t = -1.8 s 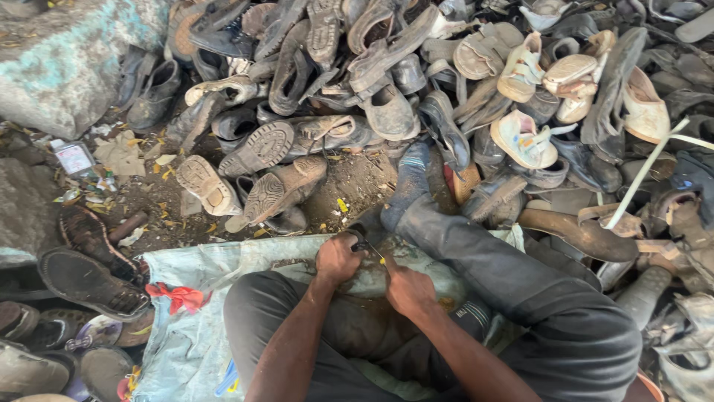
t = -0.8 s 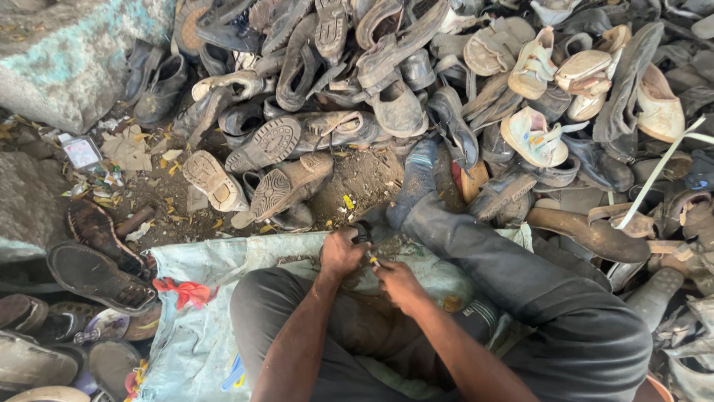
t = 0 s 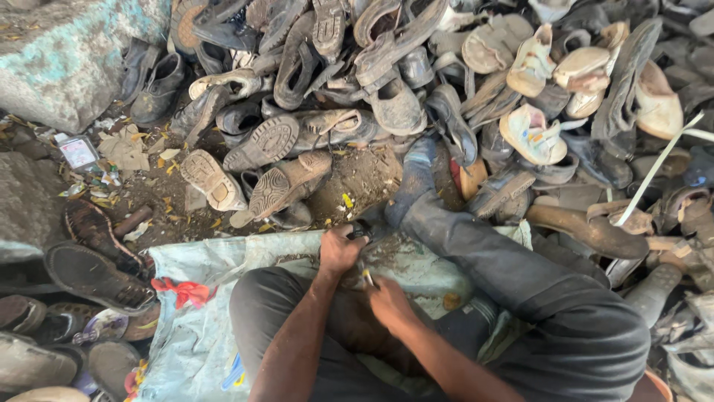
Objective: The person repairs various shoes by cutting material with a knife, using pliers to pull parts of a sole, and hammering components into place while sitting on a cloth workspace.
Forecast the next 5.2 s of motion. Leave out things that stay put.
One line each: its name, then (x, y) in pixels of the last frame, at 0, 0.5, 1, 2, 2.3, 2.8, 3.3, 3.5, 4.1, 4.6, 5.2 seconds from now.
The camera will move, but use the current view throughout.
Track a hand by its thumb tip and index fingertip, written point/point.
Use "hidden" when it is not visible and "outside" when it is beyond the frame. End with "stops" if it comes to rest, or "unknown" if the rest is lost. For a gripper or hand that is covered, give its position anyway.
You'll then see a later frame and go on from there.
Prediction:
knife with yellow band: (366, 274) (358, 285) (388, 269) (398, 298) (404, 298) (400, 297) (397, 289) (399, 288) (405, 260) (403, 279) (392, 256)
black leather shoe: (366, 228) (366, 226) (372, 223) (379, 231) (383, 232) (387, 234) (389, 236) (388, 236) (351, 252) (350, 252) (352, 246)
left hand: (365, 238)/(356, 238) (367, 242)/(355, 232) (388, 247)/(379, 239) (391, 241)/(386, 248) (393, 239)/(389, 243) (389, 237)/(388, 237) (377, 270)/(388, 256) (386, 263)/(387, 261) (393, 242)/(388, 235) (385, 239)/(381, 233) (382, 236)/(381, 231)
right hand: (366, 284)/(367, 288) (359, 301)/(358, 297) (387, 281)/(388, 276) (398, 315)/(401, 301) (401, 318)/(407, 299) (397, 317)/(403, 304) (394, 302)/(394, 298) (395, 304)/(393, 301) (408, 274)/(406, 261) (409, 298)/(407, 288) (392, 270)/(393, 266)

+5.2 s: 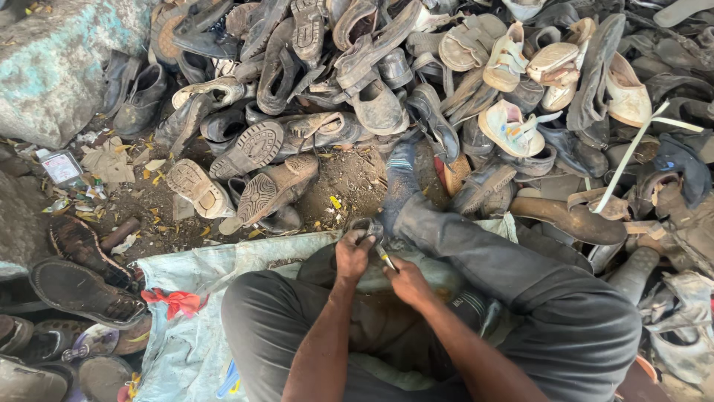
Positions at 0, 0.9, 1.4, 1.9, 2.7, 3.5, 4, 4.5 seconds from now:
knife with yellow band: (384, 256) (369, 276) (375, 290) (381, 271) (382, 268) (371, 281) (383, 275) (386, 293)
black leather shoe: (344, 248) (341, 249) (346, 244) (354, 239) (359, 233) (360, 233) (365, 227) (366, 229)
left hand: (373, 236)/(372, 232) (346, 223)/(343, 220) (347, 262)/(339, 243) (362, 250)/(358, 228) (361, 252)/(332, 221) (358, 251)/(338, 212) (369, 254)/(365, 222) (377, 250)/(364, 218)
right hand: (384, 270)/(385, 265) (372, 292)/(374, 279) (377, 305)/(377, 293) (381, 285)/(383, 269) (385, 285)/(383, 274) (372, 294)/(370, 294) (382, 284)/(383, 274) (392, 314)/(392, 305)

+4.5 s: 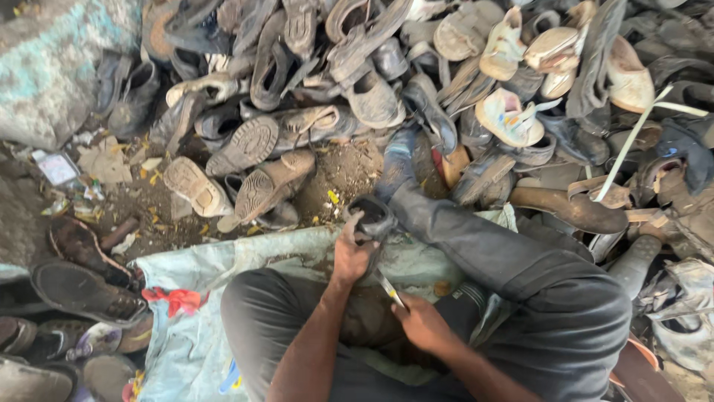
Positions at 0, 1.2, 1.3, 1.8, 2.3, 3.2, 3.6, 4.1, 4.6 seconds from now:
knife with yellow band: (387, 286) (366, 293) (366, 296) (370, 247) (371, 268) (380, 284) (377, 302) (380, 268) (379, 277)
black leather shoe: (366, 223) (360, 239) (359, 238) (337, 229) (326, 224) (332, 247) (300, 266) (343, 226) (304, 215)
left hand: (377, 243)/(363, 211) (356, 237)/(346, 212) (354, 227)/(348, 214) (349, 252)/(312, 218) (342, 250)/(311, 220) (337, 276)/(305, 258) (297, 278)/(261, 263) (364, 233)/(343, 223) (298, 247)/(290, 243)
right hand: (393, 307)/(393, 298) (359, 311)/(361, 306) (359, 322)/(362, 311) (371, 257)/(371, 239) (376, 279)/(374, 276) (397, 298)/(382, 279) (399, 315)/(393, 303) (390, 285)/(386, 269) (389, 295)/(386, 275)

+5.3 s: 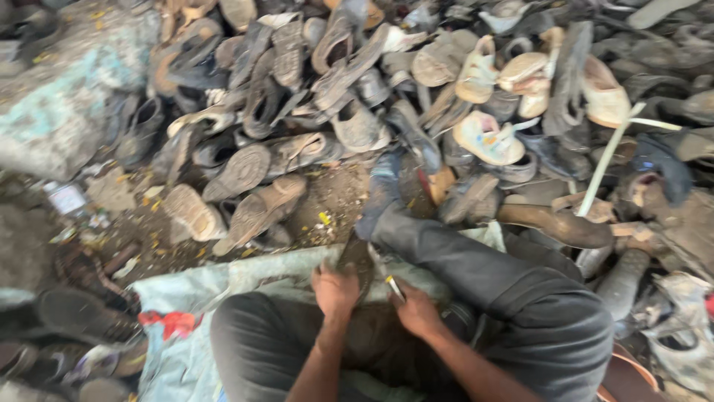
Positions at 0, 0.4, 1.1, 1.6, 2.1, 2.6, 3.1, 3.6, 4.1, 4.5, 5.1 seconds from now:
knife with yellow band: (387, 277) (391, 267) (382, 280) (362, 283) (369, 285) (388, 275) (391, 267) (386, 271) (388, 277) (365, 261) (373, 272)
dark brown shoe sole: (355, 262) (358, 267) (337, 255) hidden hidden hidden hidden hidden hidden hidden hidden
dusty gray-black shoe: (469, 198) (469, 198) (469, 198) (470, 189) (323, 254) (327, 266) (343, 259) (340, 252) (341, 251) (343, 251) (347, 255)
left hand: (354, 259)/(332, 257) (347, 267)/(351, 264) (345, 272)/(347, 257) (458, 226)/(448, 205) (350, 268)/(323, 264) (330, 255)/(333, 232) (350, 247)/(335, 242) (355, 263)/(345, 240) (356, 259)/(353, 255) (354, 263)/(354, 262) (351, 262)/(351, 260)
right hand: (389, 293)/(390, 276) (396, 291)/(398, 272) (382, 297)/(389, 285) (363, 311)/(363, 300) (373, 303)/(377, 288) (393, 296)/(397, 282) (394, 289)/(398, 276) (391, 292)/(394, 279) (395, 299)/(396, 278) (383, 282)/(377, 258) (393, 304)/(386, 271)

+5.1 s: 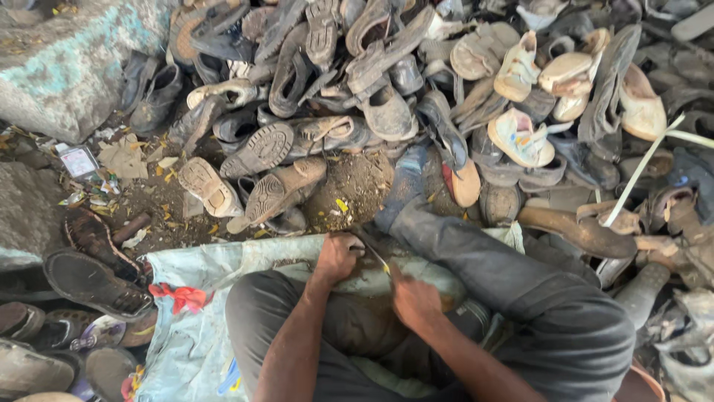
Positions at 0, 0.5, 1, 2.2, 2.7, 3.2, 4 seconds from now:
knife with yellow band: (383, 264) (387, 265) (378, 261) (361, 262) (350, 283) (365, 284) (400, 297)
dusty gray-black shoe: (363, 243) (365, 240) (366, 244) (365, 243) (358, 241) (361, 241) (389, 243)
left hand: (361, 251)/(361, 249) (363, 256)/(362, 239) (360, 245)/(359, 240) (358, 242)/(356, 236) (354, 236)/(354, 231) (342, 256)/(347, 252) (397, 254)/(392, 252)
right hand: (400, 296)/(395, 263) (393, 281)/(392, 262) (383, 278)/(382, 263) (360, 281)/(361, 283) (343, 294)/(348, 295) (368, 304)/(369, 302) (399, 315)/(400, 303)

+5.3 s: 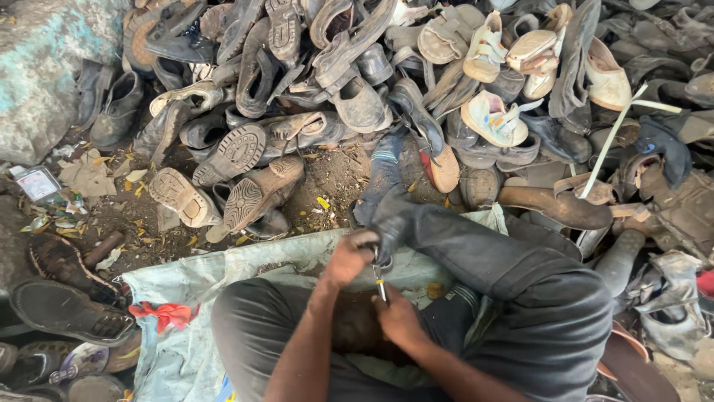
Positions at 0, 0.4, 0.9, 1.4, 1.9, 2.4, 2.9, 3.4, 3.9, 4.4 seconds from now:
knife with yellow band: (379, 281) (389, 286) (386, 247) (382, 254) (373, 257) (368, 273) (381, 263) (375, 249) (378, 260) (370, 270)
dusty gray-black shoe: (385, 238) (383, 240) (354, 239) (346, 241) stops
left hand: (374, 250)/(381, 241) (374, 267)/(375, 264) (370, 236)/(368, 232) (366, 233)/(362, 228) (356, 227)/(354, 222) (338, 222)/(337, 220) (342, 219)/(344, 221) (364, 247)/(355, 239) (357, 249)/(354, 241) (353, 246)/(349, 243)
right hand: (374, 298)/(376, 292) (389, 304)/(388, 300) (388, 262)/(386, 246) (386, 272)/(387, 266) (377, 277)/(377, 259) (375, 294)/(376, 277) (384, 279)/(387, 261) (382, 267)/(382, 250) (388, 280)/(390, 267) (377, 290)/(377, 278)

